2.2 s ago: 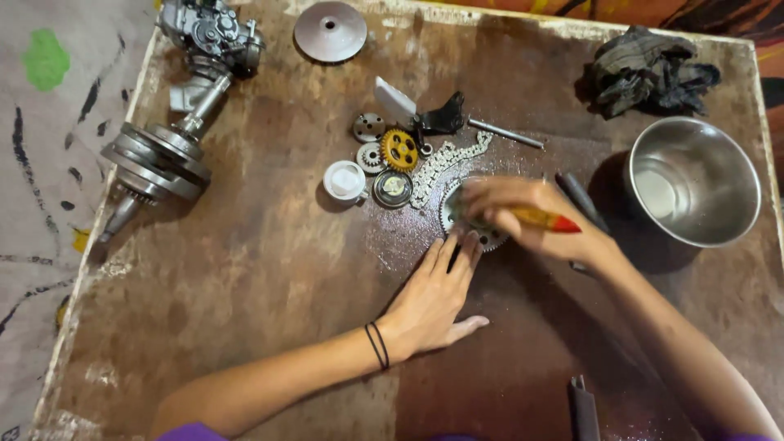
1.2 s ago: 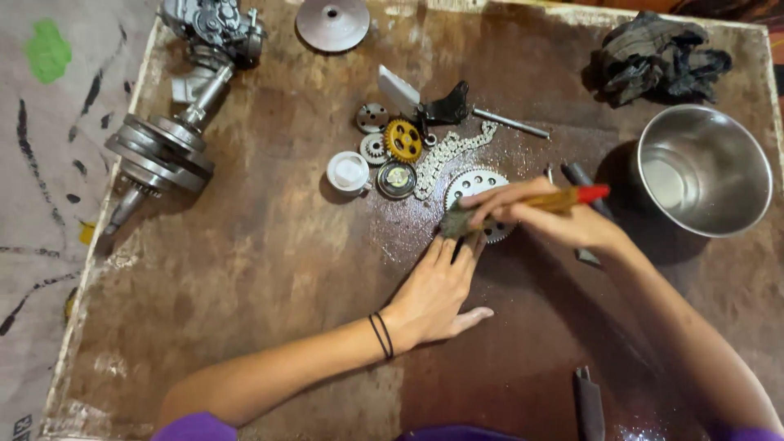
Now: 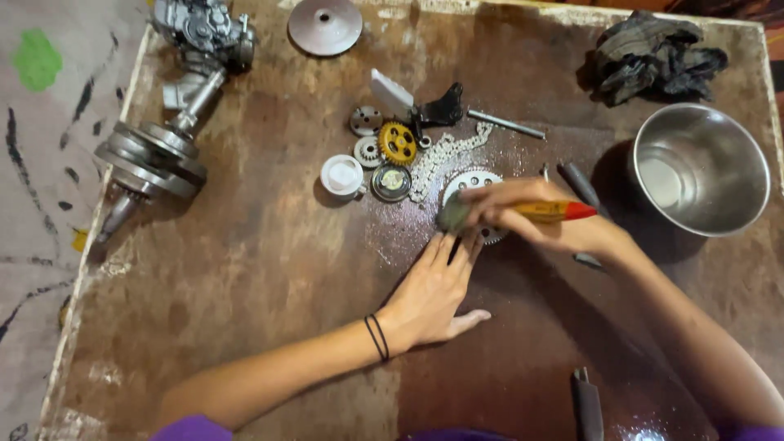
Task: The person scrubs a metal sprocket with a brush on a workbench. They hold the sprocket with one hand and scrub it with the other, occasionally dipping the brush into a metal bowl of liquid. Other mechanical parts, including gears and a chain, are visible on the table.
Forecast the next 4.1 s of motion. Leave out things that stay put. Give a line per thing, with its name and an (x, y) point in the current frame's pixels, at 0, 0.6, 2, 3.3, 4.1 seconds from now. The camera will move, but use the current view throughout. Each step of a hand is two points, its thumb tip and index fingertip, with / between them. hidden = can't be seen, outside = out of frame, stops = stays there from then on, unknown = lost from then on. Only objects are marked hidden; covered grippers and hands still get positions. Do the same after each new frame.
wooden paintbrush with red tip: (517, 212) (557, 212) (571, 219) (555, 184) (547, 216)
left hand: (487, 313)/(472, 233) (474, 212)/(467, 178) (480, 217)/(487, 89) (465, 211)/(513, 98) (473, 206)/(521, 93)
right hand: (490, 220)/(475, 222) (526, 212)/(522, 188) (534, 211)/(519, 210) (521, 181)/(512, 172) (514, 235)/(515, 220)

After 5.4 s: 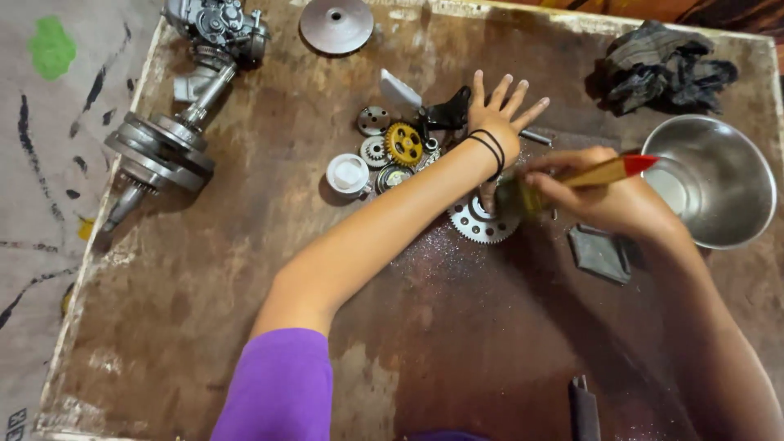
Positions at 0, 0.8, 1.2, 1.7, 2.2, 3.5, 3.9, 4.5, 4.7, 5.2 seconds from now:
wooden paintbrush with red tip: (568, 181) (562, 193) (545, 195) (552, 197) (549, 190) (552, 143) (544, 151) (557, 160) stops
left hand: (481, 203)/(546, 97) (486, 193)/(549, 108) (475, 203)/(545, 108) (475, 199)/(541, 100) (479, 195)/(547, 92) (474, 202)/(517, 96) (479, 204)/(516, 100) (484, 203)/(523, 90) stops
right hand: (535, 182)/(526, 170) (536, 197)/(525, 188) (516, 206)/(510, 199) (516, 206)/(509, 199) (520, 210)/(517, 202) (513, 156)/(505, 145) (513, 173)/(504, 163) (525, 187)/(515, 177) stops

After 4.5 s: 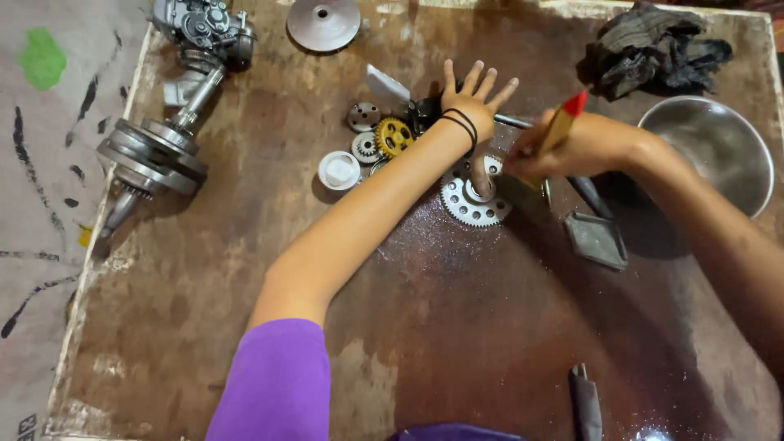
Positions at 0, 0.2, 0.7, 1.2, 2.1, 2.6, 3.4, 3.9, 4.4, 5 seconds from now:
wooden paintbrush with red tip: (549, 145) (555, 145) (550, 143) (537, 128) (553, 162) (532, 129) (532, 125) (544, 147) (546, 134) (541, 172)
right hand: (518, 173)/(508, 164) (521, 169)/(514, 159) (518, 172)/(510, 163) (506, 152)/(499, 136) (529, 192)/(514, 185) (499, 149)/(496, 136) (498, 143)/(497, 130) (509, 178)/(505, 167) (514, 158)/(504, 147) (509, 195)/(501, 181)

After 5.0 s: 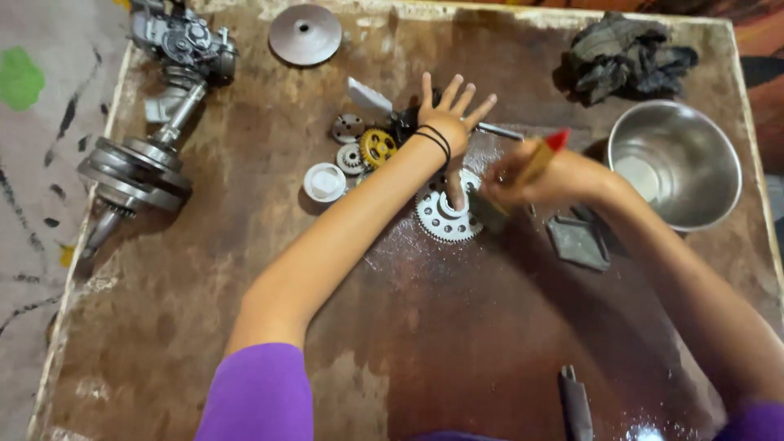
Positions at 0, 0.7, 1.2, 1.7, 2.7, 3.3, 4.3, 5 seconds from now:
wooden paintbrush with red tip: (524, 175) (541, 145) (550, 183) (505, 143) (560, 140) (524, 173) (659, 151) (626, 125)
large silver sprocket with holes: (452, 206) (465, 195) (464, 192) (463, 194) (460, 188) (461, 183) (468, 191) (486, 166)
left hand: (454, 201)/(497, 89) (463, 197)/(519, 84) (460, 199)/(511, 80) (465, 285)/(440, 213) (473, 300)/(458, 218) (470, 300)/(466, 223) (466, 204)/(463, 178) (481, 188)/(479, 165)
right hand: (494, 198)/(487, 185) (508, 154)/(501, 146) (511, 193)/(502, 182) (479, 155)/(467, 149) (520, 143)/(514, 134) (493, 157)/(489, 138) (610, 119)/(604, 105) (579, 110)/(546, 130)

